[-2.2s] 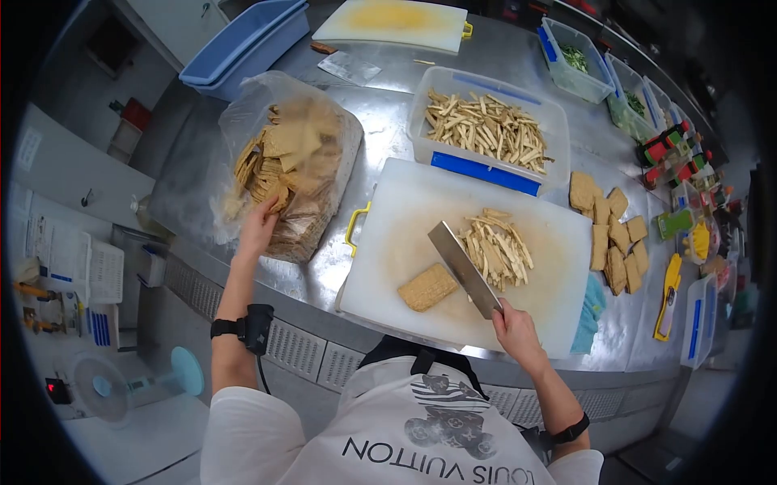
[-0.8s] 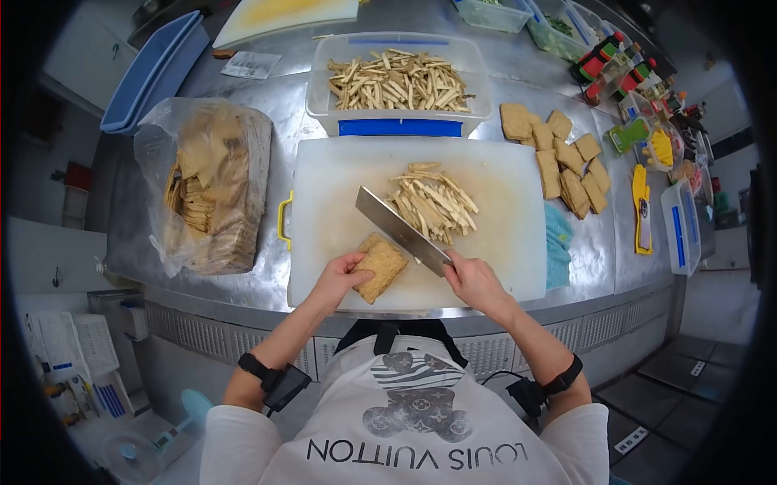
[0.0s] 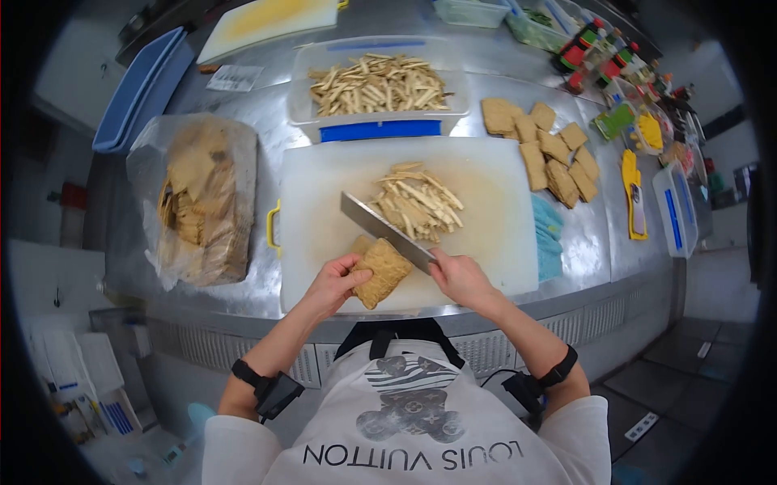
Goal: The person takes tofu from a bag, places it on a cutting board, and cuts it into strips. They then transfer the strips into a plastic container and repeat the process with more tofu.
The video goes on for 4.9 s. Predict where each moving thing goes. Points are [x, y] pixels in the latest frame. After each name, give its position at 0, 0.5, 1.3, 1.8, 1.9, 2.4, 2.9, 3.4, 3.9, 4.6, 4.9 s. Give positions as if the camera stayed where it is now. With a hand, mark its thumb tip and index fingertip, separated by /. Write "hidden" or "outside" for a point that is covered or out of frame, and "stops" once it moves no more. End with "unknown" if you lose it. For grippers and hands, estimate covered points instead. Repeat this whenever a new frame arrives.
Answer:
steel cleaver with wooden handle: [387, 232] [368, 222] [387, 233] [389, 232] [388, 232] [390, 232] [394, 239] [388, 232] [389, 231] [390, 232] [402, 242]
small brown tofu slab: [380, 273] [445, 256] [552, 223] stops
rectangular brown tofu slab: hidden hidden [205, 207] [189, 231] [198, 225] [326, 236] [544, 138] stops
wide brown tofu slab: hidden hidden hidden hidden hidden hidden hidden [192, 200] [183, 214] [356, 267] [464, 199]
left hand: [368, 274]/[374, 264] [520, 206]/[525, 183] [211, 207]/[203, 214] [168, 232]/[163, 230] [180, 227]/[178, 216] [314, 230]/[310, 200] [410, 141]/[396, 94] [201, 205]/[187, 190] [151, 214]/[153, 203] [339, 259]/[340, 240] [440, 193]/[442, 163]

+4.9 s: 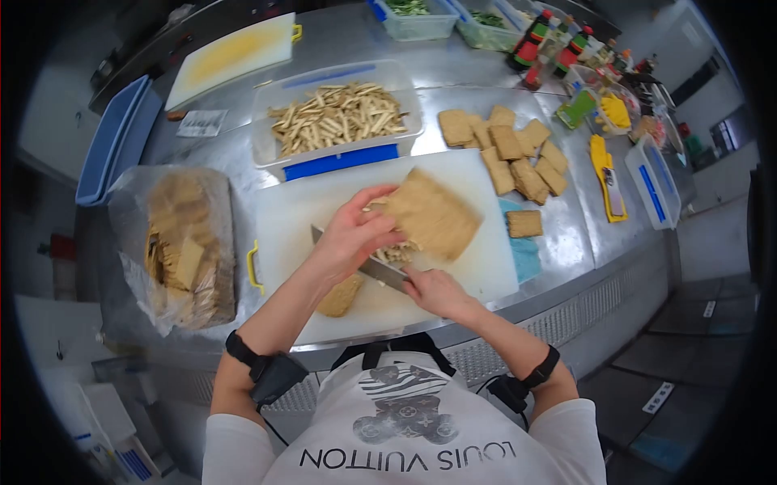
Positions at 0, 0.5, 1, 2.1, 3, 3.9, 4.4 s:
steel cleaver with wooden handle: [374, 267] [360, 258] [361, 259] [350, 267] [336, 274] [332, 272] [326, 278]
wide brown tofu slab: [432, 215] [522, 183] stops
thin tan tofu slab: [188, 263] [188, 268] [188, 271] [339, 287] [342, 293] stops
left hand: [393, 221]/[395, 189] [165, 238]/[166, 235] [189, 264]/[180, 259] [352, 309]/[342, 286] [347, 295]/[346, 283] [347, 301]/[343, 285] [344, 303]/[341, 286]
right hand: [405, 285]/[405, 276] [405, 287]/[402, 275] [407, 285]/[410, 280] [397, 297]/[390, 284] [393, 306]/[382, 289] [384, 300]/[375, 285] [383, 306]/[373, 291]

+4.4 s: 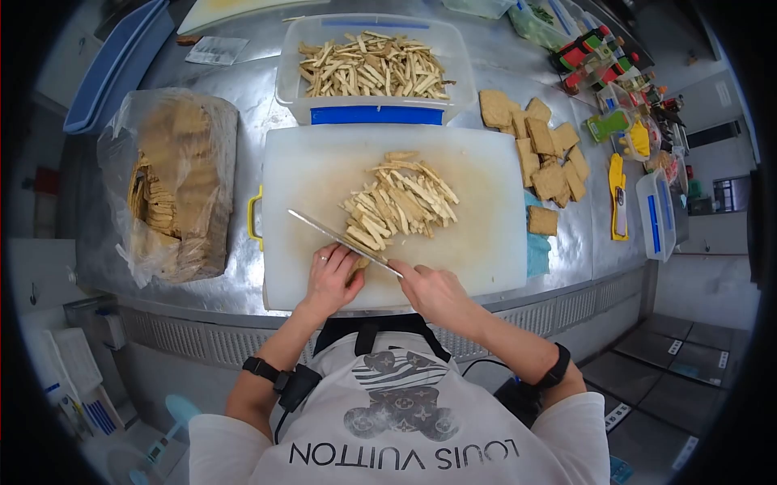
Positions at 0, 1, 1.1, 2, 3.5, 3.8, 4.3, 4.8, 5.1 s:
steel cleaver with wooden handle: [346, 242] [362, 229] [357, 238] [339, 229] [337, 231] [336, 239] [333, 246] [331, 246] [342, 248]
right hand: [406, 282]/[397, 264] [417, 273]/[410, 251] [417, 279]/[407, 258] [395, 267]/[389, 249] [393, 266]/[384, 249] [396, 277]/[386, 259] [395, 282]/[385, 262] [392, 279]/[383, 260] [406, 283]/[395, 263]

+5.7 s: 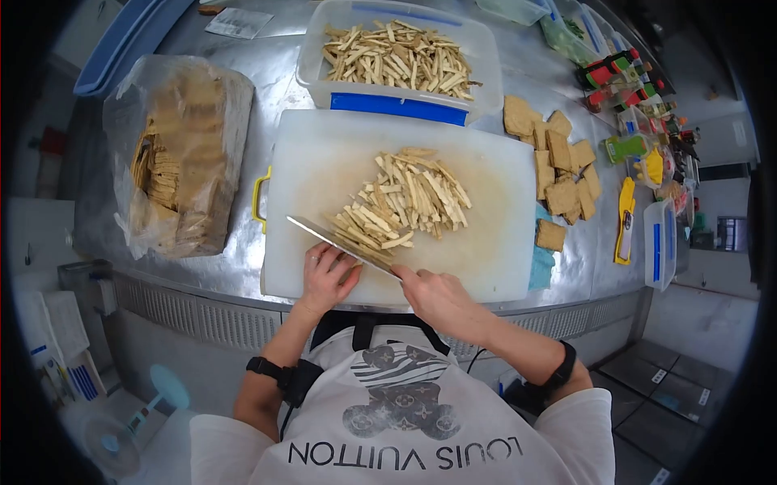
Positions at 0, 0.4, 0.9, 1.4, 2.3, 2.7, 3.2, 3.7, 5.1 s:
steel cleaver with wooden handle: [345, 247] [346, 252] [347, 250] [342, 253] [330, 237] [356, 255] [342, 250] [354, 254] [496, 222]
pile of cut tofu strips: [404, 201] [404, 201] [404, 201] [404, 201] [404, 201] [404, 201] [404, 201] [404, 201] [421, 197]
left hand: [355, 269]/[354, 256] [352, 270]/[353, 257] [353, 268]/[352, 256] [349, 269]/[351, 260] [345, 267]/[348, 259] [343, 266]/[346, 258] [341, 266]/[344, 258] [340, 265]/[343, 258] [407, 210]/[399, 173]
right hand: [407, 288]/[397, 268] [412, 294]/[402, 273] [410, 292]/[399, 271] [410, 294]/[401, 274] [387, 277]/[378, 260] [413, 293]/[402, 276] [399, 289]/[389, 271] [415, 296]/[405, 279] [499, 261]/[498, 264]

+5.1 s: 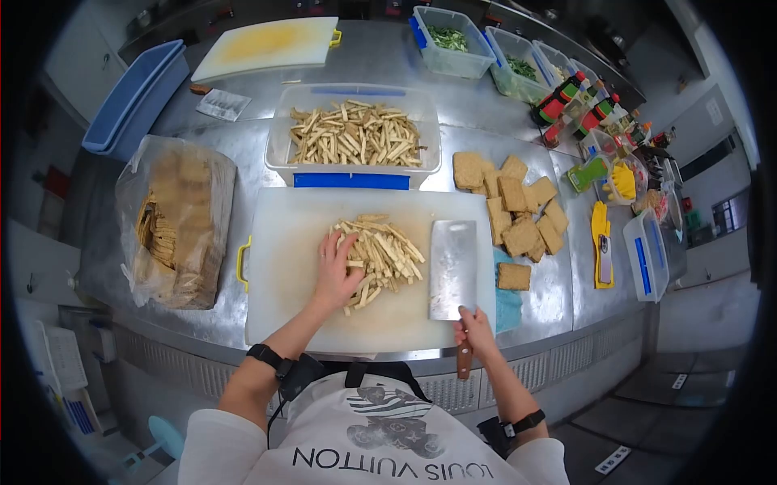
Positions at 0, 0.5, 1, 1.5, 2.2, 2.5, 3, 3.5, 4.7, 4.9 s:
steel cleaver with wooden handle: [453, 272] [396, 272] [432, 178] [411, 115] [477, 295] [407, 287] [361, 282] [378, 153] [394, 248] [388, 258]
pile of cut tofu strips: [379, 257] [365, 250] [408, 156] [378, 136] stops
small bunch of tofu strips: hidden hidden [355, 279] [355, 279] [356, 283] [352, 280] [336, 264] [365, 134] hidden hidden
left hand: [363, 268]/[353, 238] [395, 264]/[363, 233] [425, 160]/[393, 119] [346, 155]/[348, 147] [377, 283]/[379, 273] [339, 294]/[310, 259] [364, 277]/[333, 248] [380, 153]/[385, 120] [177, 243]/[167, 231] [185, 299]/[175, 289]
right hand: [459, 308]/[460, 311] [407, 308]/[407, 310] [441, 229]/[440, 234] [434, 171]/[434, 160] [480, 339]/[480, 339] [425, 331]/[423, 331] [379, 325]/[378, 326] [390, 210]/[390, 213] [421, 302]/[420, 303] [417, 309]/[415, 310]

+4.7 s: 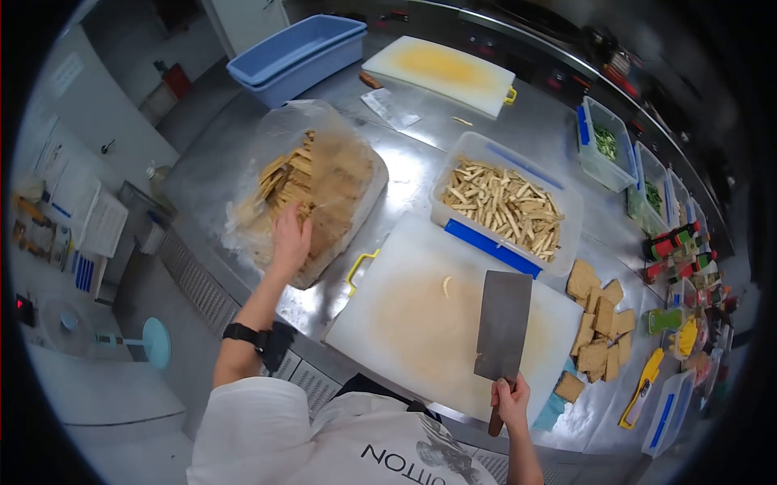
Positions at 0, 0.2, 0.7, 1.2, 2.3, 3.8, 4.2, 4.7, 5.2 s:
steel cleaver with wooden handle: [503, 325] [493, 331] [482, 325] [484, 328] [459, 332] [468, 316] [472, 316] [458, 310] [430, 310]
light tan tofu slab: hidden hidden hidden [311, 231] [418, 320] [403, 293] [403, 293] [405, 305] [411, 323]
dark brown tofu slab: hidden hidden hidden [311, 237] [434, 322] [425, 326] [414, 332] [417, 313] [420, 323]
left hand: [308, 221]/[303, 204] [285, 272]/[279, 257] [275, 251]/[286, 227] [308, 237]/[319, 217] [411, 337]/[416, 300] [413, 340]/[421, 321] [413, 338]/[421, 313] [402, 331]/[410, 296] [414, 341]/[423, 324]
right hand: [500, 379]/[499, 380] [492, 383]/[490, 383] [476, 375]/[473, 376] [471, 373]/[469, 375] [459, 383]/[466, 365] [471, 368]/[476, 353] [473, 367]/[478, 352] [464, 364]/[469, 348] [447, 359]/[450, 341]

